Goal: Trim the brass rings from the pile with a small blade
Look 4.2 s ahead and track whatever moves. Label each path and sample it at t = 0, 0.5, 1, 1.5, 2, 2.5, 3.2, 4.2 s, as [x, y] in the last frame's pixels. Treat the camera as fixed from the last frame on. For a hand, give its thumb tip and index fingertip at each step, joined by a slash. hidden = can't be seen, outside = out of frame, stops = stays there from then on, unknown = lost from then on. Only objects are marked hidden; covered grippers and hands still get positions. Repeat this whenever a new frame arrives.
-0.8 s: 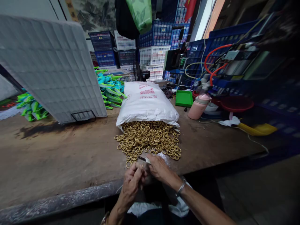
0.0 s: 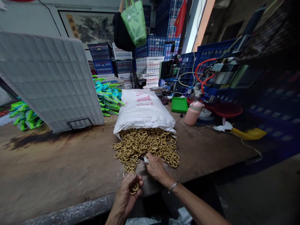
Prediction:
small blade with white handle: [145, 160] [151, 158] [151, 155] [156, 154] [152, 163] [153, 171] [159, 178] [155, 185]
brass ring: hidden [143, 165] [144, 164] [146, 162] [144, 168] [144, 181] [151, 185] [154, 187]
left hand: [136, 173]/[136, 176] [142, 162]/[143, 164] [147, 157]/[145, 163] [145, 162]/[145, 165] [146, 172]/[145, 174] [144, 182]/[145, 189] [151, 183]/[153, 194] [155, 181]/[154, 189]
right hand: [149, 162]/[147, 162] [145, 160]/[145, 164] [145, 155]/[147, 159] [148, 156]/[149, 161] [144, 164]/[147, 170] [146, 174]/[148, 181] [151, 177]/[152, 186] [164, 193]/[156, 188]

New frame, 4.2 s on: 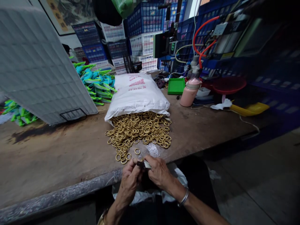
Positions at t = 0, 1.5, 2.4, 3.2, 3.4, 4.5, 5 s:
small blade with white handle: [145, 164] [143, 148] [142, 154] [139, 163] [138, 163] [126, 157] [136, 154]
brass ring: [137, 151] [137, 158] [134, 162] [133, 164] [132, 165] hidden hidden
left hand: [141, 161]/[141, 168] [131, 160]/[131, 157] [135, 162]/[135, 164] [132, 161]/[133, 167] [132, 162]/[133, 167] [119, 173]/[124, 169] [125, 162]/[127, 160]
right hand: [153, 171]/[145, 167] [139, 154]/[139, 156] [136, 158]/[138, 164] [142, 166]/[139, 168] [145, 169]/[139, 166] [131, 159]/[128, 155] [130, 155]/[133, 157]

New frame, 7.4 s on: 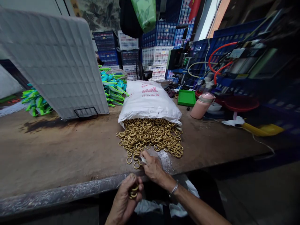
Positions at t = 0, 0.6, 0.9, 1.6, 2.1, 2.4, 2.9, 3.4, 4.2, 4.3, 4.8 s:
small blade with white handle: [143, 159] [151, 164] [151, 163] [146, 171] [146, 164] [136, 164] [143, 161] [152, 157] [150, 160] [152, 159] [145, 171]
bunch of brass rings: [134, 192] hidden hidden hidden [132, 194] [121, 190] [124, 184] [134, 179] hidden hidden hidden
brass ring: [136, 166] [136, 166] [136, 166] [136, 166] [136, 166] [138, 165] [140, 165] [144, 169] [144, 167] [145, 167] [141, 172]
left hand: [137, 177]/[136, 180] [146, 171]/[146, 172] [145, 168]/[144, 175] [144, 169]/[142, 173] [134, 177]/[136, 185] [123, 175]/[125, 176] [128, 170]/[128, 173] [143, 172]/[144, 166] [145, 169]/[144, 174] [144, 168]/[144, 173] [143, 168]/[141, 173]
right hand: [144, 163]/[140, 159] [145, 164]/[149, 169] [146, 165]/[148, 169] [154, 179]/[147, 172] [153, 169]/[148, 166] [140, 168]/[139, 159] [144, 165]/[142, 163] [147, 168]/[146, 166] [145, 163]/[146, 171] [146, 161]/[147, 170] [153, 178]/[146, 172]

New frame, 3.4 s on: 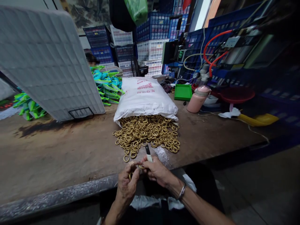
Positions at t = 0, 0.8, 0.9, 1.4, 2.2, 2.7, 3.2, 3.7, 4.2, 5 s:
small blade with white handle: [149, 154] [147, 157] [148, 156] [142, 168] [134, 154] [143, 148] [148, 149] [148, 151] [151, 149] [149, 152]
bunch of brass rings: [130, 177] hidden hidden hidden [126, 188] [125, 179] [131, 168] [136, 168] [141, 167] [144, 184]
brass ring: hidden hidden hidden hidden hidden hidden [136, 156] [141, 156] [144, 154] hidden
left hand: [139, 169]/[140, 163] [141, 166]/[141, 171] [140, 166]/[141, 171] [139, 166]/[137, 171] [129, 173]/[132, 173] [129, 165]/[129, 167] [136, 158]/[138, 158] [143, 158]/[144, 158] [143, 156]/[144, 162] [149, 172]/[149, 180]
right hand: [143, 165]/[142, 164] [141, 160]/[142, 168] [143, 159]/[144, 167] [150, 175]/[143, 169] [141, 157]/[136, 151] [138, 150]/[138, 153] [138, 154]/[139, 158] [142, 150]/[146, 157] [148, 150]/[147, 155] [156, 157]/[151, 154]

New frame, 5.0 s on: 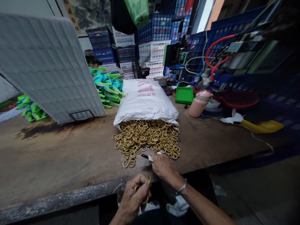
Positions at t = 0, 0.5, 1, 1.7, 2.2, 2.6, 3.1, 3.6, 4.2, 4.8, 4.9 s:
small blade with white handle: [149, 157] [136, 158] [135, 155] [152, 156] [146, 161] [148, 162] [143, 167] [136, 159] [137, 155] [143, 158] [143, 158]
brass ring: [132, 163] [132, 163] [132, 163] [141, 164] [140, 165] [140, 165] [138, 169] [125, 174] [125, 179] hidden hidden
left hand: [148, 181]/[148, 189] [146, 188]/[146, 188] [150, 190]/[152, 192] [140, 165]/[141, 169] [140, 167]/[141, 171] [137, 167]/[139, 171] [138, 167]/[138, 171] [130, 173]/[133, 176] [127, 166]/[128, 169] [136, 165]/[136, 167] [137, 165]/[137, 167]
right hand: [155, 163]/[150, 160] [138, 161]/[135, 157] [138, 159]/[135, 156] [143, 160]/[145, 165] [141, 162]/[145, 168] [144, 162]/[145, 167] [149, 174]/[143, 170] [144, 163]/[139, 158] [140, 159]/[137, 157] [137, 162]/[140, 166] [137, 162]/[139, 166]

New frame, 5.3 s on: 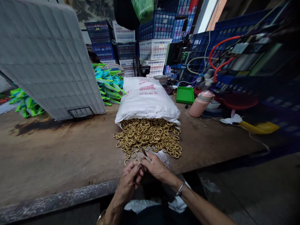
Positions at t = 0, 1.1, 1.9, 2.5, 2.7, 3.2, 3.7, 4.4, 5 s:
small blade with white handle: [147, 157] [138, 160] [138, 164] [142, 160] [141, 161] [138, 168] [137, 169] [138, 169] [134, 167]
brass ring: hidden [122, 190] hidden hidden hidden hidden hidden hidden [109, 188]
brass ring: [138, 162] [124, 174] hidden hidden hidden hidden hidden hidden [107, 187]
brass ring: [134, 154] [134, 154] [136, 169] [135, 168] [134, 169] [133, 171] [132, 173] [132, 175] [111, 175]
left hand: [139, 164]/[141, 172] [125, 173]/[128, 175] [134, 167]/[136, 171] [136, 168]/[138, 170] [135, 168]/[136, 174] [132, 169]/[133, 172] [132, 171]/[133, 174] [133, 172]/[133, 177] [110, 172]/[113, 167]
right hand: [142, 160]/[143, 164] [141, 164]/[139, 160] [139, 167]/[138, 168] [136, 163]/[138, 167] [136, 164]/[137, 168] [144, 173]/[139, 171] [144, 175]/[138, 170] [145, 171]/[140, 166] [137, 169]/[136, 166]

